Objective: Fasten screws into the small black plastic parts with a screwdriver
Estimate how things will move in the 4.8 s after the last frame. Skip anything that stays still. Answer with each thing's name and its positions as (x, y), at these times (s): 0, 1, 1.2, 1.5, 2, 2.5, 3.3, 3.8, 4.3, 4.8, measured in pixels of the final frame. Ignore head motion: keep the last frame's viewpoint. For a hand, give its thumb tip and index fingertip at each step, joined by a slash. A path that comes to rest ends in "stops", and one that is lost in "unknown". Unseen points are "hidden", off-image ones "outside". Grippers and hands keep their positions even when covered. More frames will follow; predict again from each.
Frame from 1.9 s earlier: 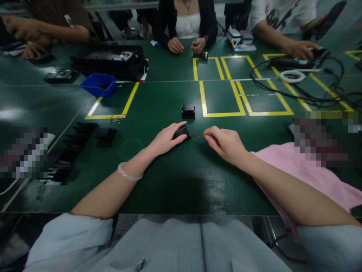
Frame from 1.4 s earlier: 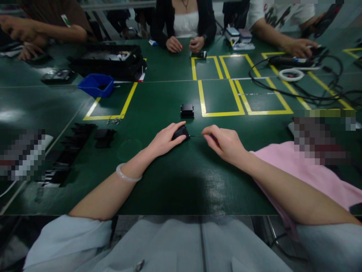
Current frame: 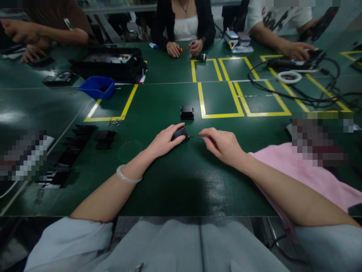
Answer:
right hand: (205, 139)/(199, 135) (202, 141)/(201, 141) (202, 141)/(200, 140) (202, 142)/(200, 142) (202, 143)/(201, 143) (204, 140)/(198, 136) stops

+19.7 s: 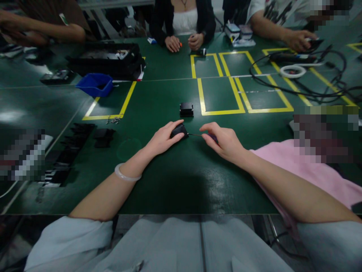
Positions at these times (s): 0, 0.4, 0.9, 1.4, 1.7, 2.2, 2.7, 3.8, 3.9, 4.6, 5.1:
left hand: (183, 134)/(184, 121) (184, 134)/(184, 121) (184, 134)/(184, 121) (184, 134)/(184, 121) (184, 134)/(184, 121) (183, 133)/(184, 121) (179, 128)/(184, 121) (184, 131)/(187, 124) (184, 131)/(187, 124) (181, 127)/(186, 125) (178, 125)/(186, 125)
right hand: (203, 136)/(200, 131) (202, 137)/(200, 131) (202, 137)/(200, 132) (202, 138)/(199, 133) (204, 137)/(199, 133) (203, 138)/(199, 134) (201, 138)/(199, 135) (201, 139)/(202, 139) (201, 139)/(202, 139) stops

